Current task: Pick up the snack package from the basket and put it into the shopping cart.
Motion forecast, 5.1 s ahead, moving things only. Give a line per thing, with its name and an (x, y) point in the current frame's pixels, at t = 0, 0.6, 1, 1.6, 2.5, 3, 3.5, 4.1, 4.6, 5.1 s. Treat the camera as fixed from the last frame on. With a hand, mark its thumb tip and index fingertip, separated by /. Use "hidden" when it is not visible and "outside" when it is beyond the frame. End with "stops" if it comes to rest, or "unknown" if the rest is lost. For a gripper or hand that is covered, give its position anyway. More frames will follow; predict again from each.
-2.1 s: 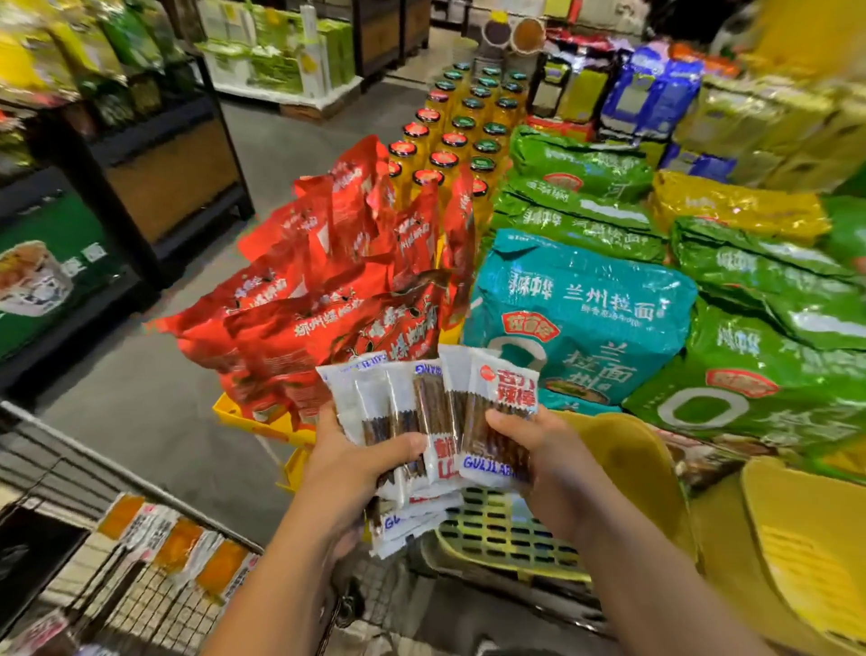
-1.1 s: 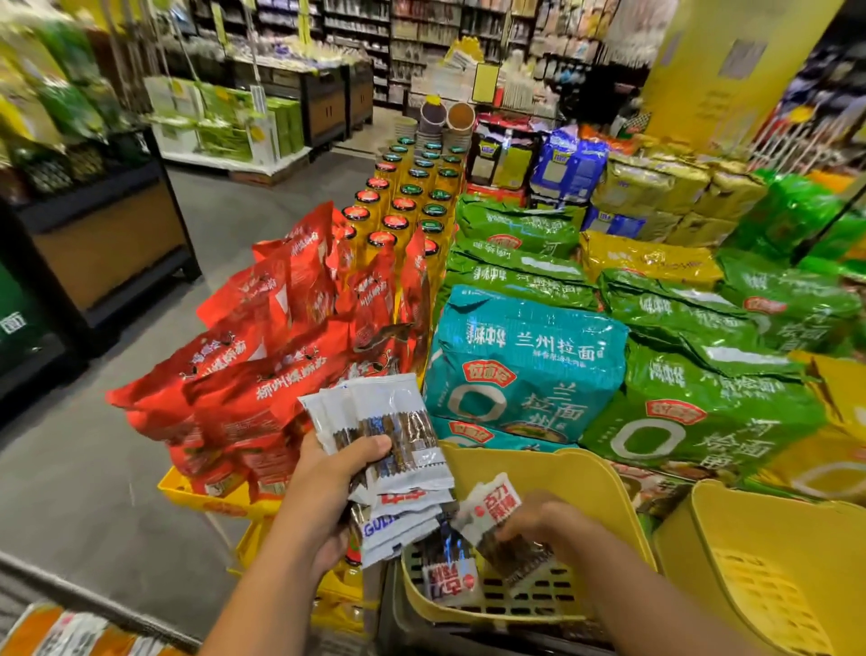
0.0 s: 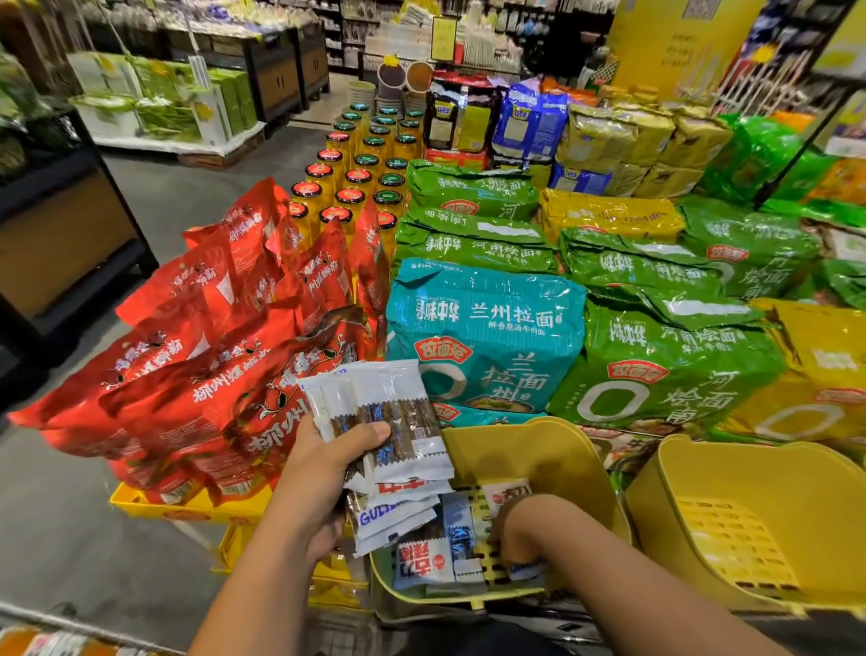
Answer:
stack of white spicy-stick snack packets: (386, 446) (378, 448) (398, 451) (394, 479) (339, 468) (371, 462) (400, 463) (404, 463) (411, 454) (423, 458)
handful of white spicy-stick snack packets: (467, 541) (466, 544) (474, 550) (493, 558) (493, 558) hidden hidden hidden hidden hidden
handful of white spicy-stick snack packets: hidden hidden hidden (440, 449) (437, 529) (464, 531) (477, 545) (473, 542) (473, 542) (493, 547)
left hand: (391, 436)/(369, 400) (378, 437)/(361, 399) (401, 446)/(385, 404) (407, 475)/(387, 428) (351, 447)/(341, 409) (388, 446)/(370, 405) (416, 447)/(401, 407) (420, 439)/(400, 404) (419, 431)/(406, 401) (408, 421)/(421, 411)
right hand: (516, 549)/(511, 536) (489, 551)/(455, 511) (466, 521)/(470, 518) (442, 458)/(421, 444) (431, 531)/(441, 520) (482, 522)/(495, 505) (499, 558)/(490, 527) (508, 561)/(479, 517) (499, 550)/(488, 522) (462, 464)/(451, 446)

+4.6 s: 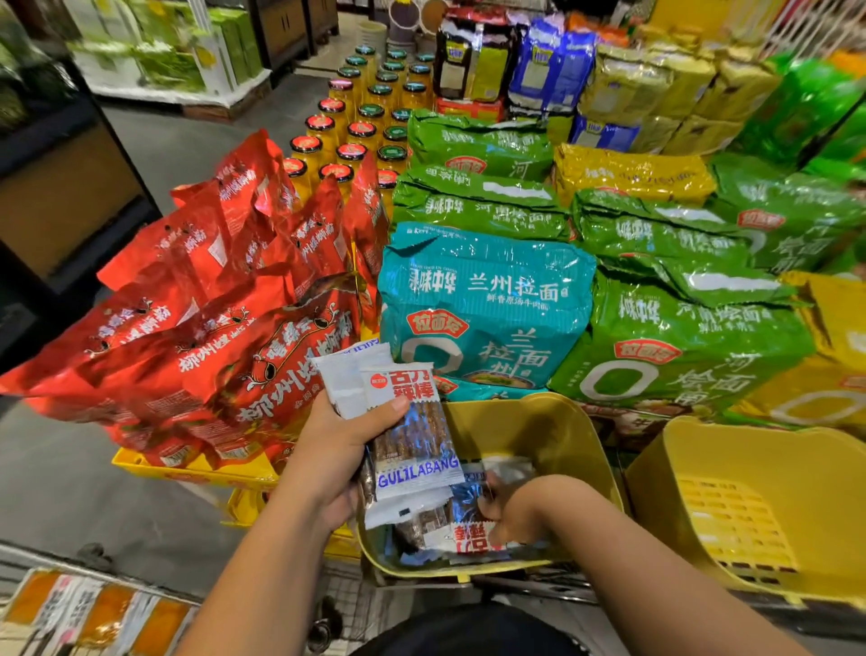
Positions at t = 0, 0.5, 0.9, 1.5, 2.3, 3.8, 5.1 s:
stack of white spicy-stick snack packets: (399, 433) (413, 436) (396, 433) (324, 401) (372, 397) (422, 431) (458, 496)
handful of white spicy-stick snack packets: (467, 514) (481, 527) (481, 527) hidden hidden hidden hidden
handful of white spicy-stick snack packets: hidden (449, 429) (461, 438) (477, 462) (477, 487) (459, 519) hidden
left hand: (407, 410)/(397, 377) (398, 398)/(413, 387) (419, 411)/(400, 380) (352, 414)/(326, 373) (390, 408)/(376, 370) (415, 420)/(406, 397) (422, 536)/(420, 519)
right hand: (491, 524)/(483, 495) (453, 443)/(444, 423) (449, 445)/(443, 412) (471, 477)/(478, 473) (464, 499)/(476, 475) (447, 424)/(438, 397) (497, 510)/(482, 482)

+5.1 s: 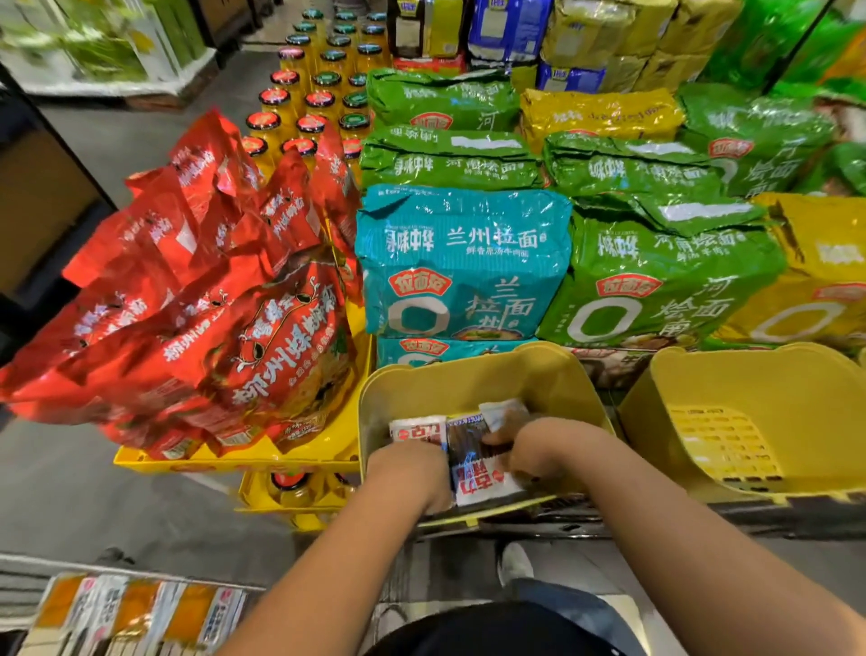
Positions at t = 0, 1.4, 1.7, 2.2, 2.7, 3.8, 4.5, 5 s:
left hand: (429, 492)/(426, 478) outside outside outside outside outside outside outside
right hand: (499, 459)/(482, 437) outside outside outside outside outside outside outside

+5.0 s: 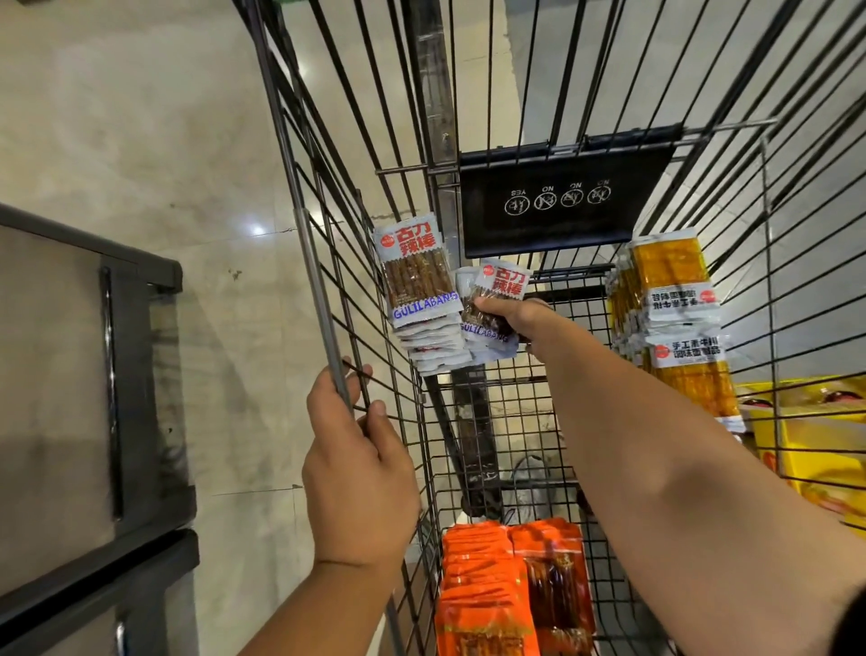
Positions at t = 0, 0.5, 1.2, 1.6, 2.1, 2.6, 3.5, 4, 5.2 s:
bunch of white spicy-stick snack packets: (492, 308) (493, 313) (595, 419) outside hidden hidden hidden hidden hidden
left hand: (378, 403)/(348, 365) (373, 404)/(351, 368) (397, 398)/(331, 357) outside unknown
right hand: (470, 306)/(488, 318) (472, 309)/(480, 315) (586, 435)/(573, 409) outside unknown

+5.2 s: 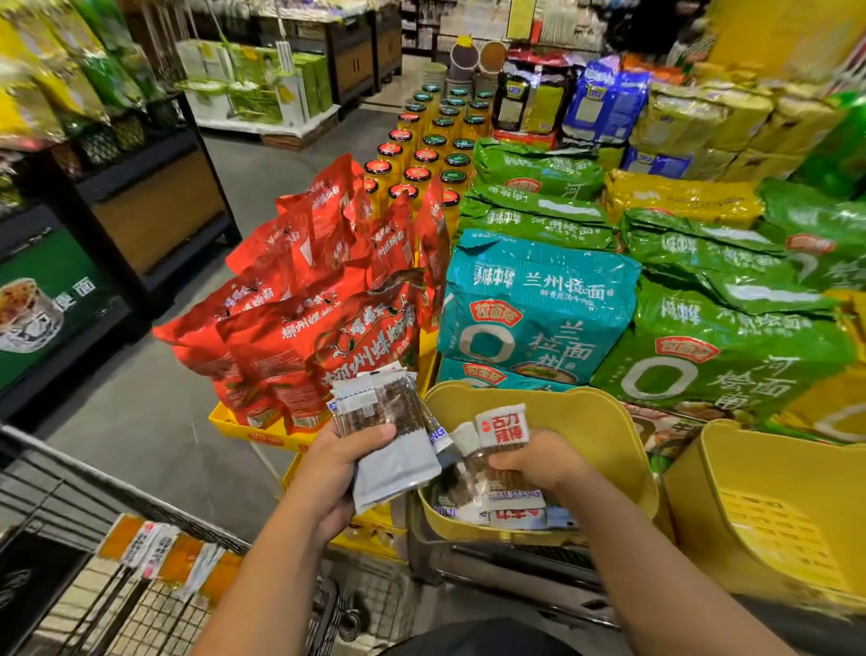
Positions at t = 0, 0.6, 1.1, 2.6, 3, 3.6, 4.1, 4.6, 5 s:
bunch of white spicy-stick snack packets: (387, 436) (440, 428) (516, 429) (505, 412) (493, 405) (415, 383) (436, 381) (465, 392) (502, 423)
handful of white spicy-stick snack packets: (490, 460) (516, 485) (537, 499) (537, 499) (537, 499) hidden hidden hidden hidden
handful of white spicy-stick snack packets: hidden hidden hidden hidden (540, 406) (483, 464) (510, 471) (515, 480) (531, 502)
left hand: (394, 436)/(391, 408) (451, 432)/(442, 398) (501, 400)/(522, 401) (483, 408)/(485, 384) (465, 379)/(483, 380) (410, 392)/(410, 371) (431, 390)/(434, 367) (459, 397)/(414, 334) (495, 424)/(483, 392)
right hand: (487, 467)/(493, 458) (516, 478)/(526, 440) (524, 432)/(522, 411) (526, 425)/(522, 397) (527, 417)/(523, 390) (483, 466)/(504, 441) (527, 468)/(541, 460) (554, 453)/(539, 424) (518, 407)/(515, 400)

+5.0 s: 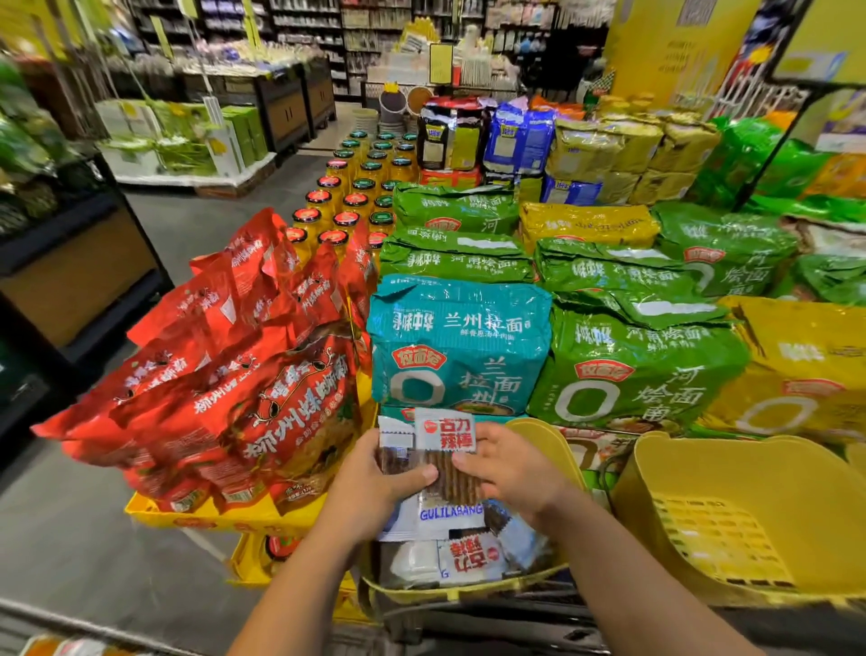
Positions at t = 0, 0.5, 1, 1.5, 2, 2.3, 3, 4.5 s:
bunch of white spicy-stick snack packets: (436, 473) (465, 520) (463, 521) (459, 516) (453, 520) (453, 520) hidden hidden
left hand: (429, 475)/(415, 442) (421, 495)/(403, 452) (420, 520)/(427, 514) (395, 510)/(354, 473) (369, 525)/(344, 494) outside outside outside
right hand: (451, 454)/(449, 446) (477, 515)/(476, 463) (485, 532)/(454, 504) (488, 552)/(479, 468) (464, 499)/(460, 476) outside/(249, 616) outside outside

